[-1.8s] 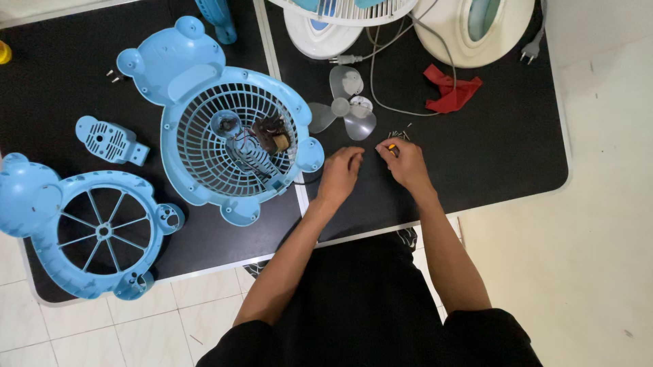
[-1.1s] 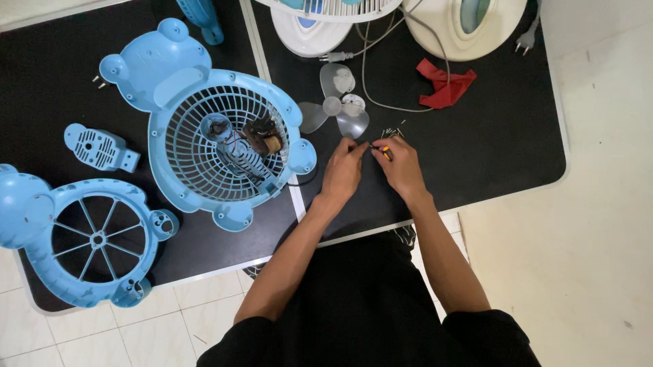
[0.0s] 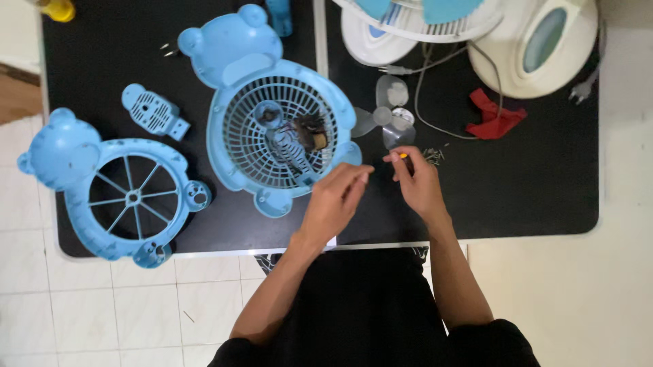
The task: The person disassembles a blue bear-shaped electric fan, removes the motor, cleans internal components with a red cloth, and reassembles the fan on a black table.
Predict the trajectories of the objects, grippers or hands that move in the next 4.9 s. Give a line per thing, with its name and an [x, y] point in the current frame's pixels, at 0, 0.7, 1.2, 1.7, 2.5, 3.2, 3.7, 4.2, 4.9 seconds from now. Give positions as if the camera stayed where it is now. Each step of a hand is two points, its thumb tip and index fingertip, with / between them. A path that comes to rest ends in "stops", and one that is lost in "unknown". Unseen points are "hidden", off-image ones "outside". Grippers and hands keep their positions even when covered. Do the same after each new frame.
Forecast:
orange and black screwdriver: [403, 157] [301, 139] [288, 147] [306, 140] [323, 122] [320, 122] [302, 134] [305, 132] [313, 127]
dark fan motor with copper coil: [311, 133] [311, 133] [307, 138] [301, 143] [301, 144] [301, 144] [290, 145] [277, 146] [253, 150]
left hand: [364, 179]/[368, 170] [241, 152]/[240, 144] [243, 149]/[243, 141] [246, 150]/[246, 145] [274, 153]/[277, 147] [262, 154]/[270, 133] [270, 129]/[271, 114] [271, 132]/[271, 112] [265, 117]/[266, 103]
right hand: [393, 156]/[392, 150] [295, 146]/[284, 128] [282, 156]/[281, 146] [296, 149]/[295, 142] [306, 128]/[305, 118] [308, 126]/[306, 113] [294, 138]/[289, 127] [294, 135]/[291, 125] [301, 130]/[299, 120]

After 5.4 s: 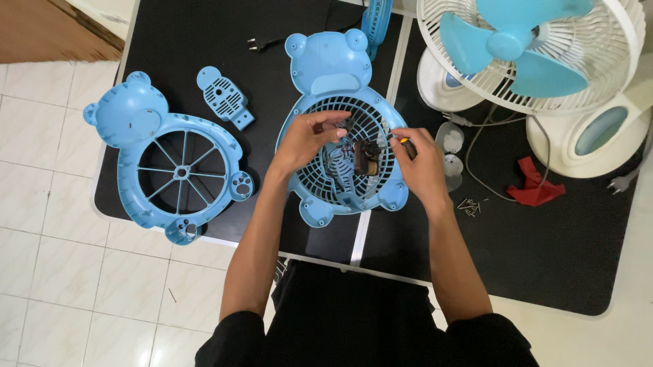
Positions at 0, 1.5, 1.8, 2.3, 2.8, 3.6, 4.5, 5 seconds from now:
blue bear-shaped rear fan housing with grille: [342, 133] [342, 126] [334, 122] [316, 113] stops
orange and black screwdriver: [406, 144] [428, 182] [415, 178] [396, 178] [414, 182] [410, 186] hidden hidden
small metal motor bracket: [342, 125] [348, 137] [346, 137] [347, 145] [350, 150] [324, 151] [369, 179] [376, 179]
left hand: [344, 136]/[348, 114] [352, 146]/[353, 128] [349, 145]/[350, 129] [346, 154]/[346, 140] [355, 158]/[356, 144] [327, 162]/[319, 142] [371, 190]/[368, 169] [371, 188]/[372, 172]
right hand: [392, 141]/[394, 130] [416, 166]/[412, 162] [402, 166]/[396, 166] [382, 158]/[379, 146] [402, 184]/[412, 169] [401, 186]/[408, 171] [380, 187]/[377, 172] [383, 187]/[381, 173]

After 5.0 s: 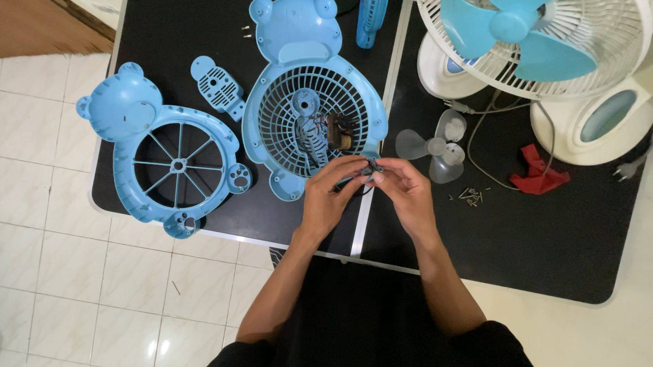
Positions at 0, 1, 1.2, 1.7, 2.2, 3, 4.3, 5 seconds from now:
small metal motor bracket: [369, 169] [364, 175] [364, 175] [368, 172] [377, 172] [427, 168] [416, 155] [315, 129]
left hand: [365, 179]/[365, 162] [353, 173]/[357, 167] [354, 173]/[357, 166] [357, 172]/[360, 166] [353, 164]/[356, 159] [401, 193]/[403, 185] [382, 194]/[385, 185] [309, 139]/[310, 125]
right hand: [378, 177]/[376, 162] [375, 180]/[373, 168] [375, 182]/[373, 169] [380, 180]/[378, 167] [387, 178]/[386, 167] [434, 175]/[437, 166] [403, 153]/[410, 145] [318, 130]/[321, 120]

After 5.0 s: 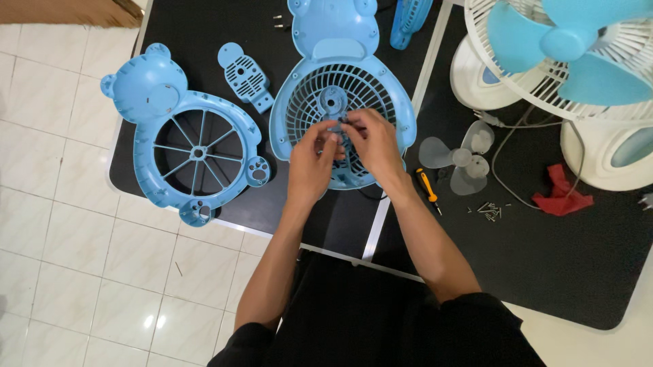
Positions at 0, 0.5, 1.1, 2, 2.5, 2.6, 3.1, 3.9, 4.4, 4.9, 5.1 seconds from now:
dark fan motor with copper coil: [365, 128] [365, 128] [362, 131] [367, 139] [385, 134] [388, 134] [394, 133] [385, 137] [370, 138] stops
small metal motor bracket: [342, 126] [345, 130] [343, 134] [345, 135] [337, 132] [335, 133] [333, 128] [331, 134] [335, 122] [340, 125] hidden
right hand: [344, 127]/[348, 117] [351, 137]/[351, 128] [362, 128]/[360, 108] [359, 157]/[368, 120] [369, 152]/[395, 109] [371, 150]/[397, 107] [375, 151]/[402, 108] [370, 156]/[392, 110] [362, 161]/[375, 116] [365, 164]/[371, 118] [367, 164]/[374, 116]

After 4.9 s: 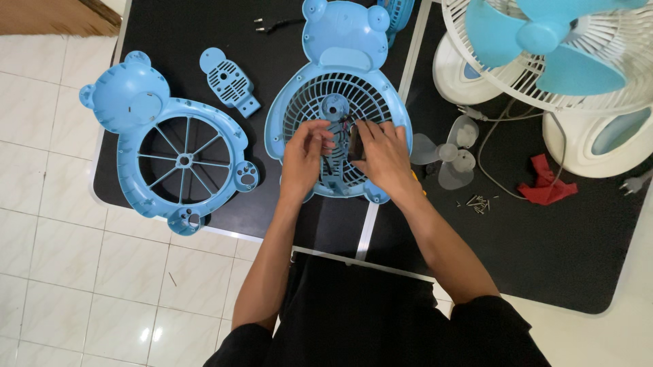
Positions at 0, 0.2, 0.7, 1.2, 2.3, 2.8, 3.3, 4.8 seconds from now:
dark fan motor with copper coil: [356, 142] [358, 142] [371, 154] stops
red cloth: [546, 185] [546, 185] [546, 185] [546, 185] [538, 185] [552, 198] [490, 196] [353, 126]
left hand: [320, 134]/[329, 123] [318, 140]/[326, 120] [334, 142]/[330, 121] [401, 148]/[399, 149] [506, 226]/[507, 222] [512, 220]/[513, 211] [504, 215]/[510, 192] [334, 158]/[354, 136]
right hand: [356, 167]/[359, 122] [357, 167]/[362, 120] [520, 152]/[530, 146] [565, 220]/[570, 225] [550, 203]/[555, 203] [606, 216]/[603, 213] [566, 196]/[568, 191] [358, 135]/[355, 125]

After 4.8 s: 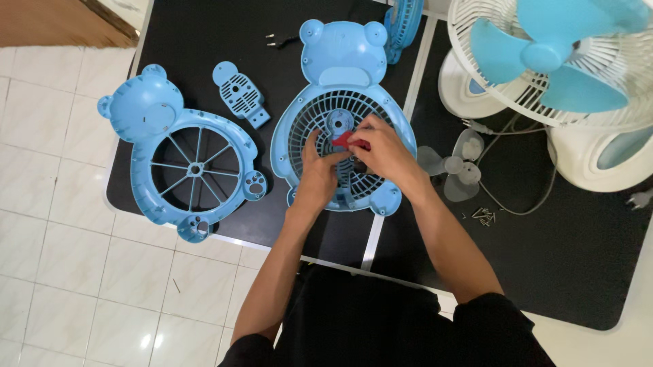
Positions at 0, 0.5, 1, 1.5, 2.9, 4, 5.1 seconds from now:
red cloth: [349, 141] [346, 116] [333, 119] [334, 124] [338, 141] [342, 130] [348, 125]
left hand: [329, 171]/[349, 151] [330, 171]/[348, 155] [330, 168]/[344, 156] [330, 167]/[330, 143] [294, 170]/[304, 150] [297, 170]/[309, 154] [297, 171]/[309, 156]
right hand: [353, 150]/[350, 140] [345, 128]/[349, 119] [340, 138]/[341, 133] [342, 136]/[343, 132] [342, 147]/[342, 142] [342, 127]/[341, 119] [352, 123]/[356, 114]

